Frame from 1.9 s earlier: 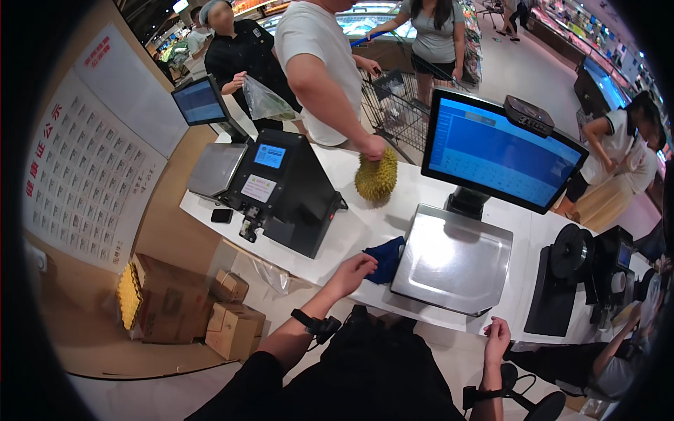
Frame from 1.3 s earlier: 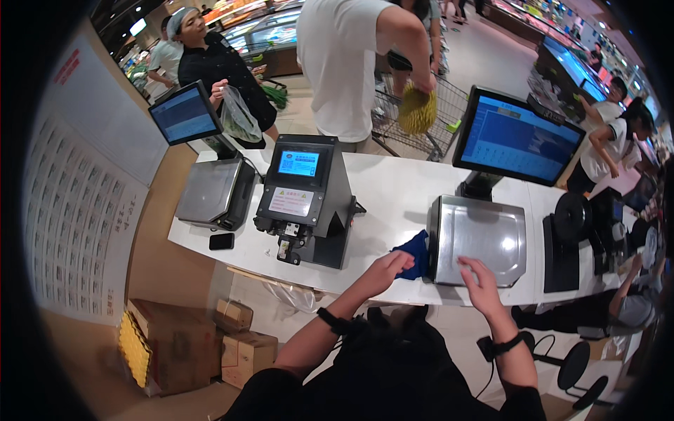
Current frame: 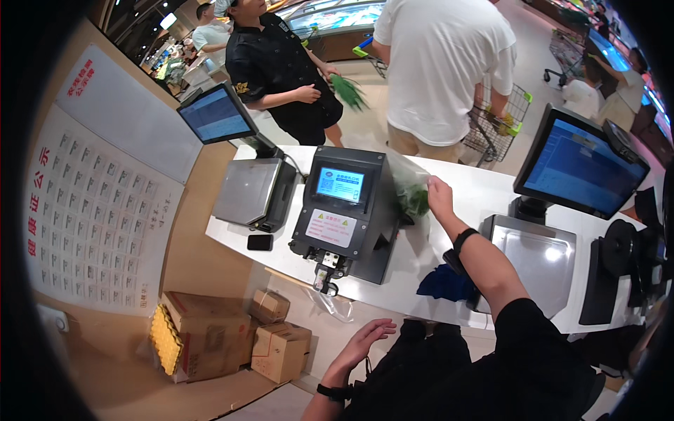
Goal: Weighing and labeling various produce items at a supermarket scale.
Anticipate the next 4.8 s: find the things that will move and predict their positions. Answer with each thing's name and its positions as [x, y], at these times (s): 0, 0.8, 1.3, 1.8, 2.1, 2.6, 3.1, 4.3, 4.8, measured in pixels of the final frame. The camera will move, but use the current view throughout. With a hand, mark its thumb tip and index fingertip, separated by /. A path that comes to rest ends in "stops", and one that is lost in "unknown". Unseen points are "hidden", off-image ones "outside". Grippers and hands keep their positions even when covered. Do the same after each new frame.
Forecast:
clear bag of green lettuce: [411, 192] [492, 271] [467, 258] [485, 267] [490, 265] [476, 261] [500, 266] [489, 265] [469, 257]
left hand: [382, 328]/[391, 321] [503, 289]/[507, 275] [479, 268]/[483, 268] [440, 274]/[443, 273] [512, 290]/[506, 279] [439, 273]/[436, 273] [444, 297]/[450, 296] [451, 300]/[454, 291] [463, 301]/[461, 299]
right hand: [428, 180]/[426, 181] [556, 307]/[547, 296] [519, 335]/[516, 322] [522, 306]/[531, 280] [524, 312]/[531, 287] [541, 308]/[550, 287] [567, 221]/[574, 196] [554, 327]/[558, 317] [536, 325]/[540, 315]

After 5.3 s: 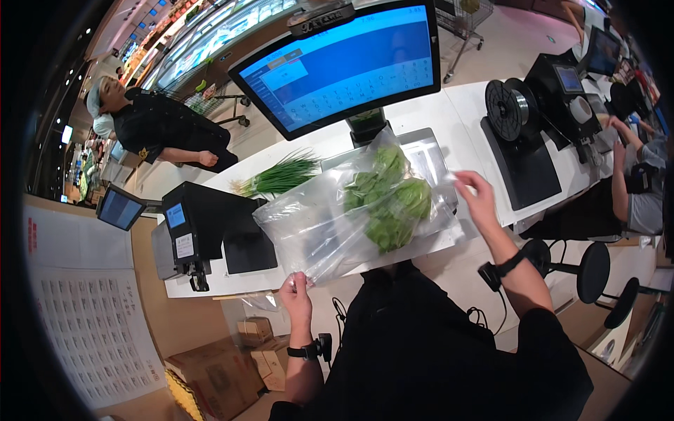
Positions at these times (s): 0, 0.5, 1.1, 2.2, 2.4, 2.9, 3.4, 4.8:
clear bag of green lettuce: [371, 205] [365, 206] [371, 195] [344, 237] [335, 260] [296, 279] [246, 292] [238, 272]
bunch of green onions: [276, 177] [276, 177] [276, 177] [276, 177] [276, 177] [276, 177] [276, 177] [293, 176]
white price label: [449, 179] [386, 170] hidden hidden hidden hidden hidden hidden
left hand: [299, 272]/[308, 283] [305, 280]/[312, 288] [352, 239]/[338, 215] [291, 228]/[261, 203] [364, 254]/[331, 216] [279, 266]/[270, 252] [215, 273]/[217, 268] [231, 300]/[225, 296]
right hand: [456, 182]/[456, 176] [398, 160]/[408, 136] [378, 218]/[362, 216] [343, 205]/[349, 197] [298, 245]/[306, 237] [286, 265]/[276, 241] [239, 286]/[240, 269] [274, 194]/[273, 171]

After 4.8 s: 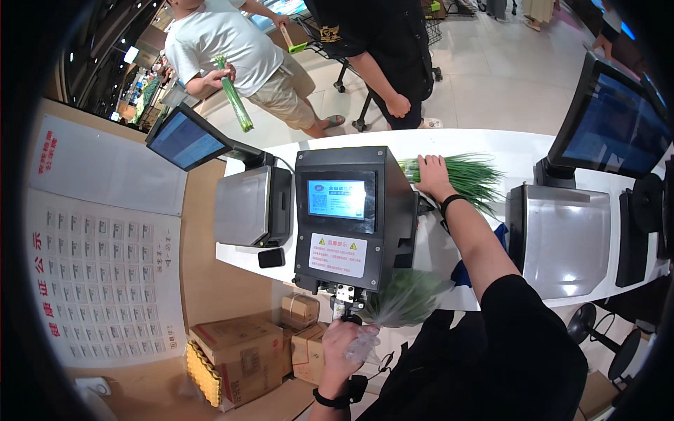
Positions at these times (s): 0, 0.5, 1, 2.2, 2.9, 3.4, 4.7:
clear bag of green lettuce: [398, 300] [410, 341] [489, 367] [526, 189] [513, 97] stops
bunch of green onions: [451, 175] [455, 163] [577, 239] stops
left hand: [375, 336]/[370, 331] [374, 324]/[375, 322] [412, 296]/[409, 292] [442, 129]/[440, 131] [472, 229]/[468, 212] [419, 331]/[417, 328] [356, 396]/[367, 399]
right hand: [415, 185]/[422, 157] [438, 169]/[456, 150] [567, 253]/[577, 224] [593, 273]/[596, 264] [615, 182]/[619, 164] [590, 214]/[605, 184] [378, 319]/[383, 325]

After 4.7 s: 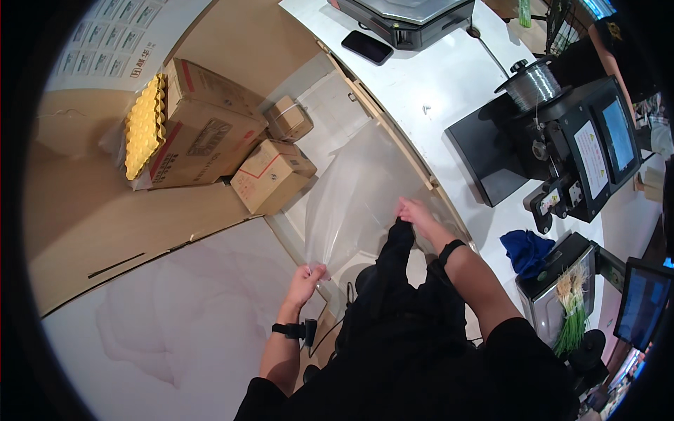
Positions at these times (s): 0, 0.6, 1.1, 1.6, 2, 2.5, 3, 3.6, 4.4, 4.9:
clear plastic wrapping bag: [353, 205] [301, 255] [425, 283] [522, 349] [534, 368] [561, 363] [559, 357] [557, 317] [557, 310] [558, 328]
left hand: [323, 265]/[328, 275] [270, 321]/[273, 324] [418, 368]/[412, 361] [482, 400]/[487, 394] [508, 411]/[510, 405] [541, 366]/[567, 354] [553, 344]/[558, 334] [586, 291]/[599, 283] [553, 306]/[574, 294] [560, 324]/[575, 307]
right hand: [402, 198]/[398, 207] [407, 206]/[410, 211] [439, 234]/[424, 208] [532, 315]/[528, 302] [547, 331]/[543, 319] [556, 373]/[558, 370] [557, 375]/[556, 376] [552, 335]/[549, 333] [565, 324]/[568, 321] [533, 348]/[537, 344]

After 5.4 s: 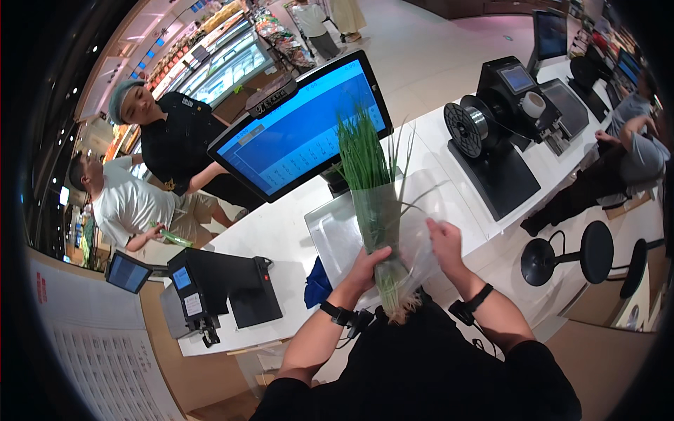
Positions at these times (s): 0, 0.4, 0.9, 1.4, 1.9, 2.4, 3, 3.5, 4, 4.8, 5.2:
bunch of green onions: [378, 216] [351, 233] [278, 252] [287, 262] [307, 250] [321, 248] [341, 236] [331, 249] [305, 263] [206, 220] [203, 194]
clear plastic wrapping bag: [398, 232] [356, 255] [292, 269] [299, 278] [320, 268] [340, 267] [361, 253] [352, 263] [327, 278] [221, 227] [219, 198]
white price label: hidden hidden hidden hidden hidden [433, 251] [394, 243] [385, 258] hidden hidden hidden
left hand: [389, 248]/[395, 236] [345, 259]/[353, 247] [306, 274]/[310, 262] [289, 266]/[304, 258] [316, 262]/[320, 254] [336, 258]/[331, 251] [362, 247]/[353, 239] [349, 261]/[350, 248] [337, 276]/[331, 264] [219, 222]/[217, 221] [210, 224]/[212, 216]
right hand: [425, 224]/[428, 237] [362, 246]/[362, 253] [305, 272]/[316, 275] [305, 279]/[324, 285] [383, 251]/[394, 257] [437, 255]/[438, 252] [390, 252]/[393, 241] [397, 235]/[398, 221] [348, 295]/[342, 270] [368, 291]/[369, 275] [366, 288]/[367, 275]

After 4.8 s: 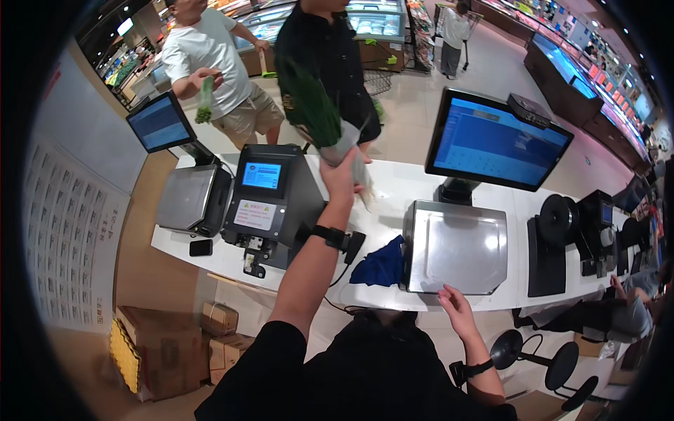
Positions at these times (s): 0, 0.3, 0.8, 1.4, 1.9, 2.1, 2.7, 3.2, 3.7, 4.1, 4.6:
bunch of green onions: [333, 135] [347, 107] [347, 107] hidden hidden hidden hidden hidden hidden hidden hidden
clear plastic wrapping bag: [345, 153] [363, 124] [363, 124] hidden hidden hidden hidden hidden hidden hidden hidden
slim wrapped bundle of garlic scapes: [205, 99] [205, 99] [232, 116] [451, 251] [469, 257] [468, 252] [460, 251] stops
left hand: [352, 148]/[342, 144] [334, 141]/[333, 134] [229, 127]/[244, 113] [368, 287]/[378, 257] [422, 258]/[432, 246] [423, 251]/[432, 239] [395, 290]/[394, 278] [360, 300]/[357, 289] [363, 297]/[363, 286] [394, 296]/[396, 288] [412, 292]/[411, 285]
right hand: [439, 299]/[442, 284] [437, 295]/[438, 283] [428, 285]/[427, 276] [460, 286]/[456, 246] [486, 256]/[480, 261] [493, 259]/[483, 262] [505, 239]/[505, 233] [459, 168]/[463, 138] [504, 261]/[507, 251] [490, 311]/[491, 304] [481, 304]/[481, 298]

